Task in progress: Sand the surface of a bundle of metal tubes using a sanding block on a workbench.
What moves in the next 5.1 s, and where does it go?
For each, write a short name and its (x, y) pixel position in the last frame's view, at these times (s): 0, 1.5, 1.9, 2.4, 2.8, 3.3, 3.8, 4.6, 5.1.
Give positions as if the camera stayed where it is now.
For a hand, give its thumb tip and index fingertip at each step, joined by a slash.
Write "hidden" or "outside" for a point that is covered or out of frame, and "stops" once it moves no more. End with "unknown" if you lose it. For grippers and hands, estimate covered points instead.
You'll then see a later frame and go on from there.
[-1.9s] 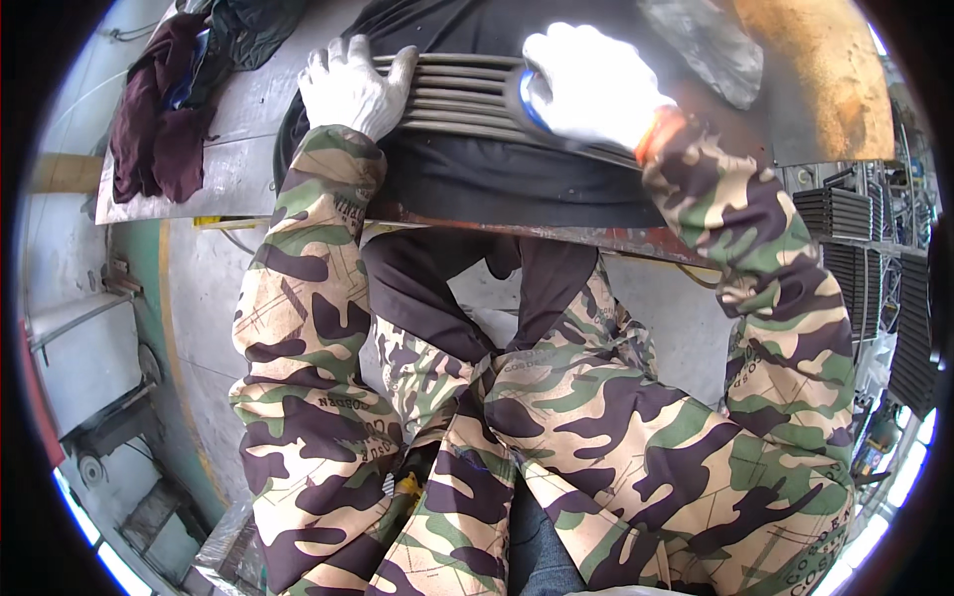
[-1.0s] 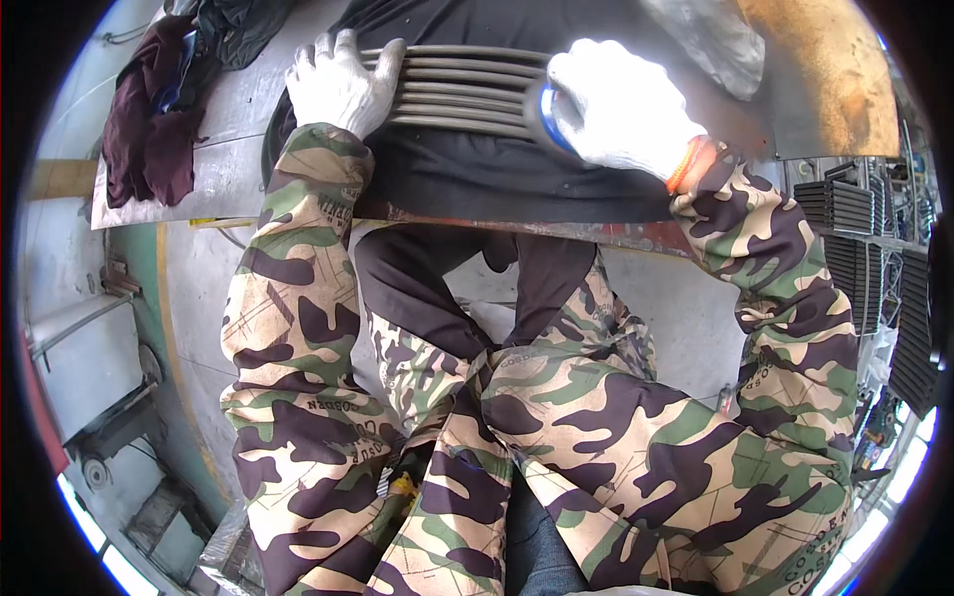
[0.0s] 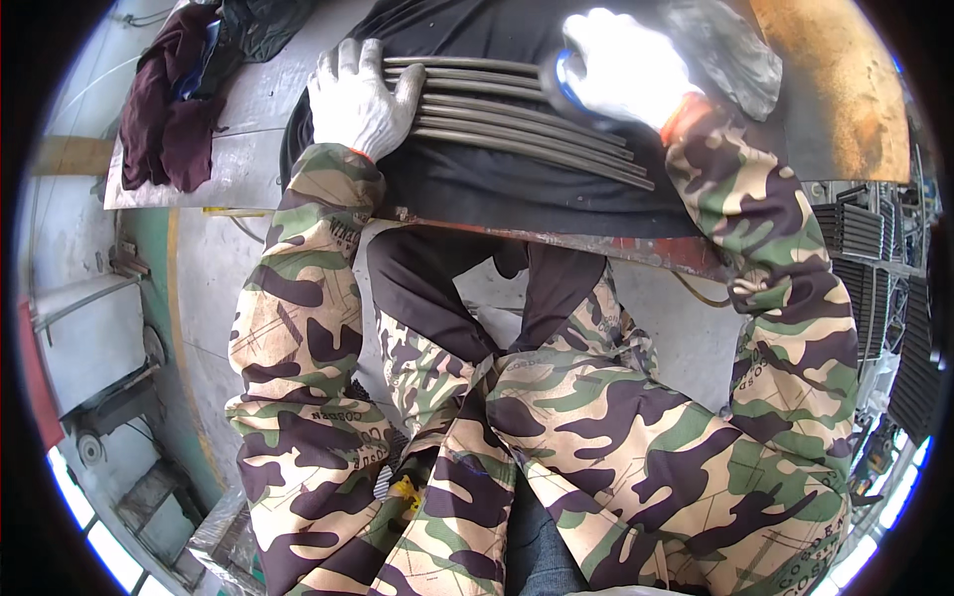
blue and orange pneumatic sander: (584, 80) (526, 62) (501, 52) (476, 54) (510, 67) (553, 72) (593, 95) (587, 92) (542, 68)
bundle of gray metal tubes: (480, 104) (471, 99) (464, 100) (461, 105) (458, 101) (473, 100) (469, 107) stops
left hand: (416, 70)/(373, 41) (423, 50)/(387, 26) (410, 56)/(386, 30) (396, 61)/(392, 41) (398, 54)/(385, 32) (394, 53)/(380, 29) (382, 69)/(372, 50) (385, 68)/(374, 46) (395, 63)/(385, 43)
right hand: (571, 56)/(574, 39) (503, 33)/(509, 19) (480, 26)/(480, 6) (457, 22)/(461, 10) (492, 35)/(498, 20) (539, 38)/(550, 26) (585, 66)/(595, 58) (583, 65)/(591, 56) (535, 35)/(542, 26)

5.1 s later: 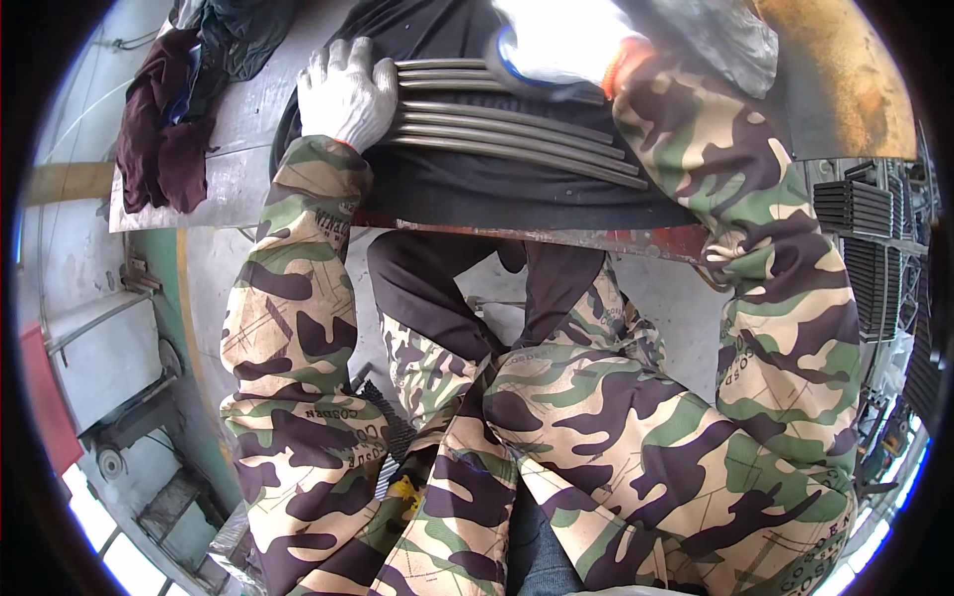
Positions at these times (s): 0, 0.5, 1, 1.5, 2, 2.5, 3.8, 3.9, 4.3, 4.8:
blue and orange pneumatic sander: (529, 60) (525, 61) (540, 51) (534, 69) (535, 57) (566, 62) (581, 67) (587, 65) (638, 82) (600, 127)
left hand: (382, 65)/(371, 45) (383, 60)/(375, 42) (385, 68)/(369, 49) (386, 69)/(372, 53) (378, 63)/(373, 49) (376, 77)/(369, 57) (370, 79)/(366, 59) (377, 85)/(366, 61) (400, 85)/(381, 52) (451, 74)/(431, 43)
right hand: (519, 26)/(526, 16) (508, 24)/(518, 12) (524, 15)/(533, 5) (519, 32)/(528, 20) (523, 24)/(530, 13) (554, 31)/(560, 18) (569, 39)/(577, 24) (574, 35)/(582, 20) (637, 53)/(644, 44) (598, 101)/(610, 87)

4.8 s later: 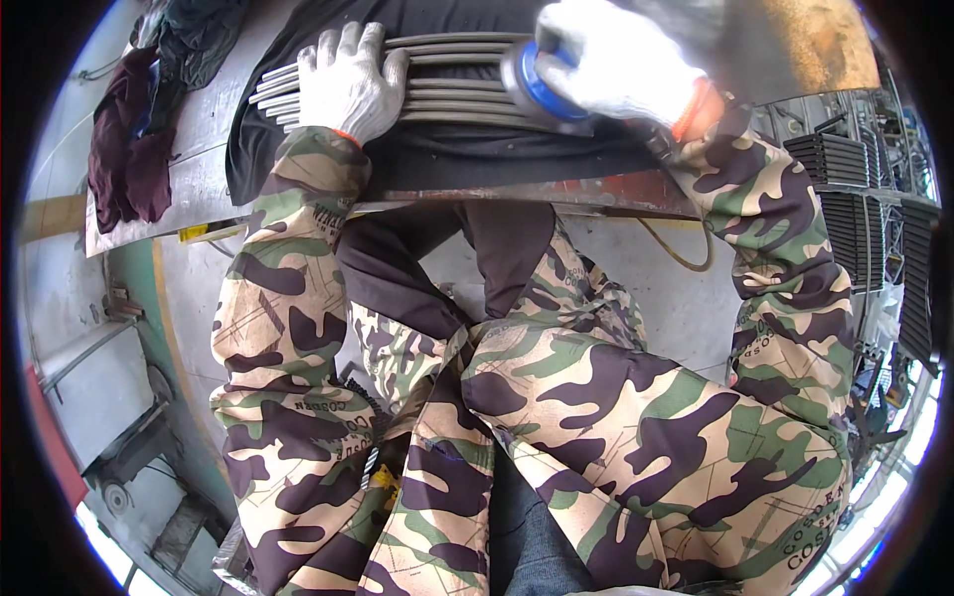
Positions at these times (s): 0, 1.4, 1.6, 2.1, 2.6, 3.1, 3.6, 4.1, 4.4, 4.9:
blue and orange pneumatic sander: (552, 82) (503, 93) (506, 87) (579, 115) (578, 109) (508, 91) (491, 84) (576, 106) (525, 95) (520, 65)
left hand: (397, 51)/(375, 24) (397, 39)/(391, 16) (399, 38)/(395, 17) (398, 25)/(378, 9) (388, 35)/(383, 14) (392, 39)/(376, 14) (360, 43)/(334, 11) (352, 44)/(331, 14) (349, 51)/(326, 23) (350, 55)/(333, 29)
right hand: (546, 56)/(559, 42) (493, 61)/(506, 45) (497, 57)/(508, 39) (576, 90)/(591, 73) (576, 91)/(588, 73) (500, 75)/(490, 54) (477, 48)/(490, 33) (572, 87)/(567, 61) (518, 73)/(518, 49) (510, 47)/(522, 31)

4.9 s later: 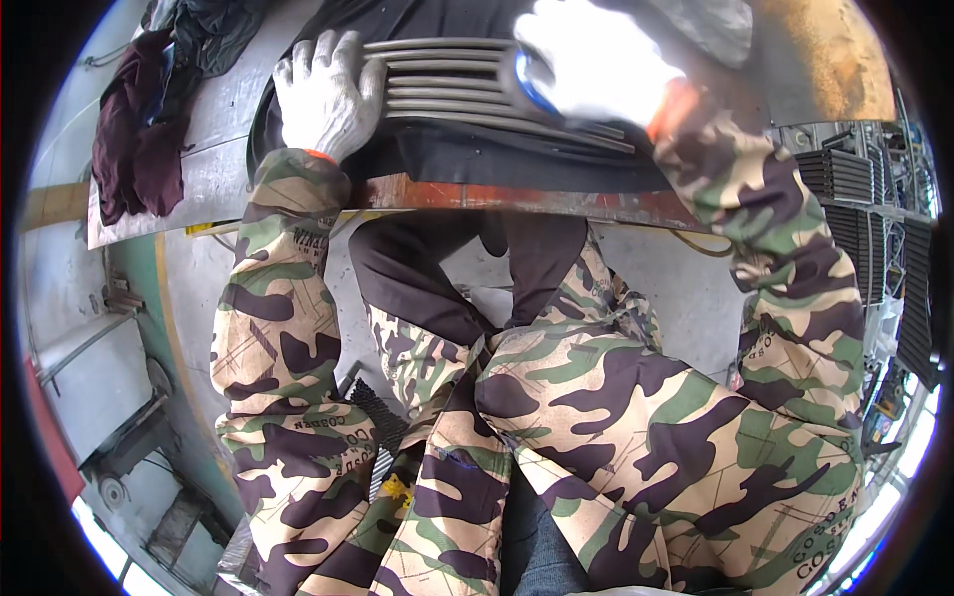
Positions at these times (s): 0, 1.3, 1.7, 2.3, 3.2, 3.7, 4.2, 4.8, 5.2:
blue and orange pneumatic sander: (543, 80) (533, 86) (476, 65) (461, 72) (529, 69) (480, 55) (451, 61) (453, 76) (536, 69)
bundle of gray metal tubes: (450, 80) (447, 100) (442, 102) (437, 99) (448, 98) (443, 104) stops
left hand: (371, 62)/(354, 34) (366, 87)/(341, 49) (368, 94)/(342, 57) (373, 71)/(349, 37) (378, 69)/(355, 36) (370, 76)/(348, 44) (369, 75)/(347, 43) stops
right hand: (534, 62)/(545, 47) (525, 59)/(532, 43) (461, 37)/(470, 26) (447, 42)/(455, 29) (519, 42)/(529, 29) (463, 25)/(470, 13) (437, 33)/(442, 19) (438, 42)/(444, 29) (526, 50)/(536, 35)

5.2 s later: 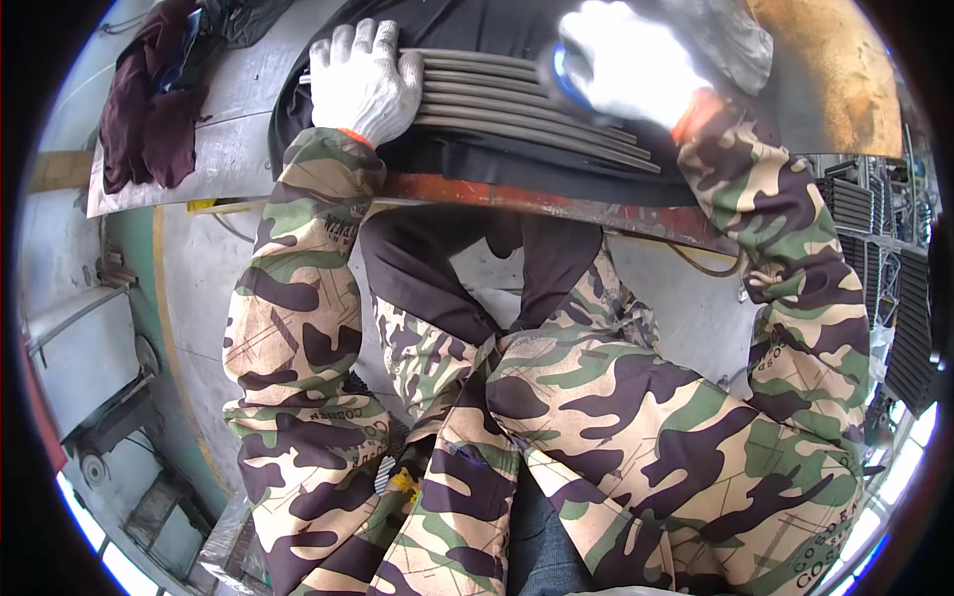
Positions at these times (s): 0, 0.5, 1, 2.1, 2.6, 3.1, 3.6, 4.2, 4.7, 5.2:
blue and orange pneumatic sander: (581, 74) (514, 54) (512, 57) (538, 45) (514, 64) (591, 106) (542, 78) (616, 92) (601, 86) (606, 123)
left hand: (415, 50)/(395, 20) (414, 47)/(396, 22) (394, 58)/(383, 25) (407, 54)/(397, 24) (406, 55)/(391, 29) (390, 55)/(377, 29) (413, 54)/(400, 28) (395, 53)/(389, 33) (394, 55)/(377, 28) (397, 47)/(379, 23)
right hand: (575, 54)/(585, 41) (499, 33)/(496, 15) (485, 49)/(484, 46) (508, 34)/(502, 23) (497, 44)/(487, 28) (579, 79)/(574, 63) (518, 58)/(510, 34) (606, 69)/(614, 56) (586, 57)/(590, 50) (595, 98)/(606, 89)

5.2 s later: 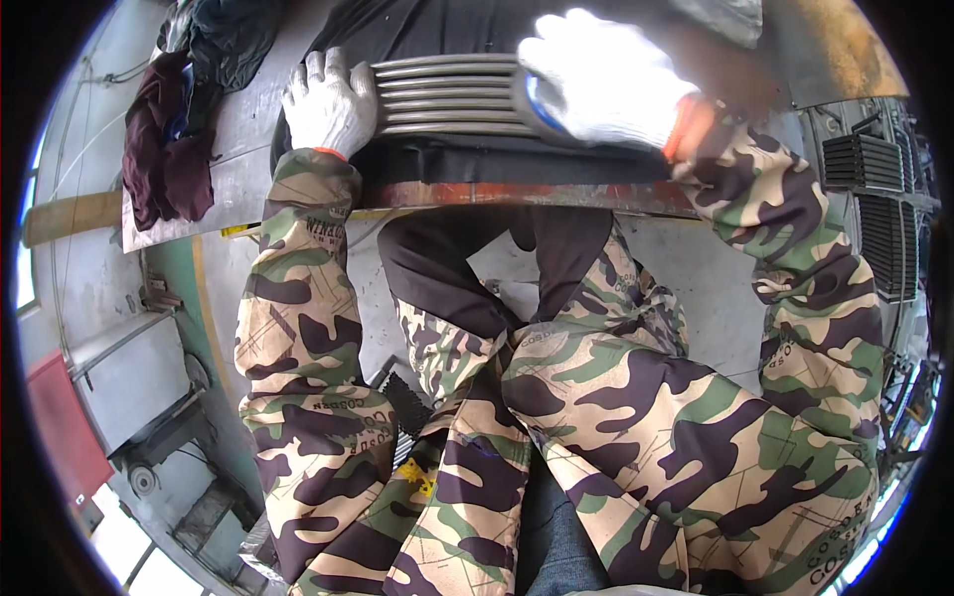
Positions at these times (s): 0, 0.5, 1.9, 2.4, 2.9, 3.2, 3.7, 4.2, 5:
blue and orange pneumatic sander: (556, 101) (476, 56) (751, 82) stops
bundle of gray metal tubes: (455, 95) (448, 120) (472, 118) (483, 100) (480, 101) (473, 98) (470, 108) (463, 113) (544, 26)
left hand: (359, 73)/(338, 54) (355, 104)/(335, 77) (348, 114)/(324, 84) (406, 134)/(355, 74) (406, 130)/(388, 73) (405, 105)/(388, 64) (427, 143)/(417, 90) (427, 132)/(421, 108) (505, 90)/(493, 60)
right hand: (545, 77)/(555, 65) (452, 47)/(445, 38) (613, 162)/(614, 143) (631, 104)/(626, 87) (594, 121)/(579, 86) (551, 97)/(556, 79) (544, 137)/(538, 92) (538, 125)/(526, 100) unknown

